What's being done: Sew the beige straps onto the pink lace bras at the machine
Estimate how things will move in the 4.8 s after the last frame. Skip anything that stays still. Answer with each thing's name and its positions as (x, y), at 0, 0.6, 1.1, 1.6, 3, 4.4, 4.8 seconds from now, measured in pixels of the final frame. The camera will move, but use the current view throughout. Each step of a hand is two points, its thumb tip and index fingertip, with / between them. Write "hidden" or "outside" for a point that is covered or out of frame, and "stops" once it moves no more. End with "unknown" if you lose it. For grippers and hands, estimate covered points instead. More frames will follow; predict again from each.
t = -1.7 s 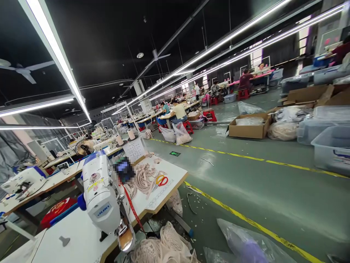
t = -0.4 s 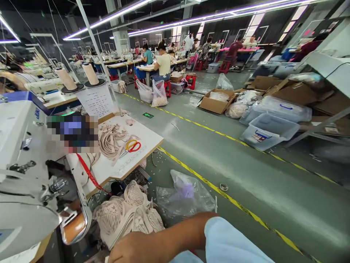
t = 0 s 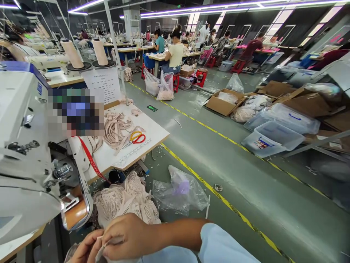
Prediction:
pink lace bra: (125, 226) (118, 240) (106, 251) (105, 250) (94, 234) (97, 218) (99, 217)
right hand: (103, 256)/(106, 248) (103, 240)/(101, 239) (103, 232)/(105, 237) (102, 239)/(101, 243) (83, 212)/(88, 209) (84, 200)/(71, 205) (84, 199)/(72, 204)

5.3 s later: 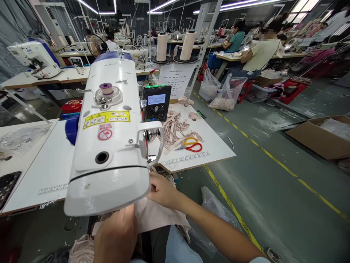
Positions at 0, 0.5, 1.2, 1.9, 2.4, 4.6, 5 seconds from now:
pink lace bra: (155, 217) (152, 217) outside outside (133, 252) (161, 235) (152, 262)
scissors with red and yellow handles: (189, 145) (189, 145) (189, 145) (189, 145) (189, 145) (194, 205) (162, 242)
left hand: (129, 211)/(134, 199) (126, 212)/(127, 203) (70, 258)/outside (91, 244)/(91, 243) (115, 236)/(114, 231) (135, 233)/(137, 224) (137, 236)/(142, 240)
right hand: (146, 189)/(139, 189) (146, 189)/(138, 182) outside (108, 232)/(111, 228) (126, 250)/(125, 245) (201, 211)/(194, 201) (173, 261)/(164, 239)

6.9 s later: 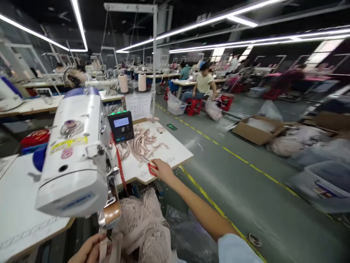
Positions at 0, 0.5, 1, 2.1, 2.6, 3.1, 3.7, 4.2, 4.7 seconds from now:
pink lace bra: (137, 234) (141, 218) (141, 251) (126, 221) (126, 220) (129, 219) (129, 219) (132, 218) (129, 237)
right hand: (154, 169)/(152, 164) outside/(121, 249) (122, 226)/(124, 225) (114, 191)/(117, 194) (114, 191)/(119, 194) (114, 192)/(115, 193) (117, 191)/(117, 191) (119, 190)/(119, 191) (127, 215)/(126, 216)

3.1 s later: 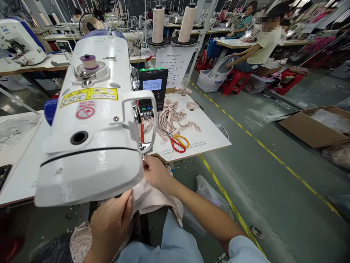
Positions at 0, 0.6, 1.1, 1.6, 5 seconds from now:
pink lace bra: (150, 199) (150, 198) (153, 199) (149, 217) (164, 243)
left hand: (129, 199)/(129, 191) (133, 200)/(133, 194) (133, 203)/(135, 198) (129, 216)/(129, 202) (159, 230)/(159, 243)
right hand: (134, 167)/(136, 168) (137, 167)/(137, 167) (139, 166)/(140, 167) (148, 194)/(146, 194) (157, 208)/(150, 211)

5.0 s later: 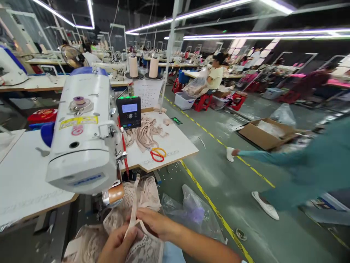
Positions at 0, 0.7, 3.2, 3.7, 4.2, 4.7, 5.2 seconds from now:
pink lace bra: (142, 241) (132, 243) (127, 212) (122, 208) (123, 208) (126, 207) (129, 205)
left hand: (138, 229)/(139, 245) (126, 227)/(122, 248) (114, 202)/(120, 197) (102, 208)/(107, 204) (107, 206)/(111, 207) (107, 208)/(104, 196) (122, 210)/(121, 193)
right hand: (136, 209)/(131, 216) (127, 218)/(120, 228) (117, 175)/(121, 179) (113, 175)/(113, 176) (115, 175)/(113, 175) (116, 176)/(115, 175) (118, 175)/(118, 177)

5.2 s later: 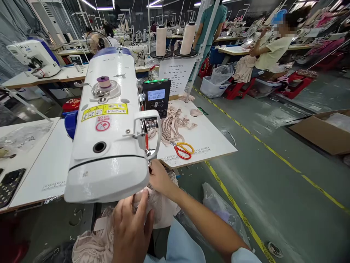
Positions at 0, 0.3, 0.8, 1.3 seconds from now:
pink lace bra: (155, 207) (158, 204) (151, 205) (148, 211)
left hand: (147, 209)/(146, 192) (147, 206)/(147, 190) (131, 205)/(125, 192) (127, 199)/(126, 194)
right hand: (142, 170)/(142, 172) (142, 169)/(140, 168) (150, 171)/(149, 169) (148, 193)/(149, 185)

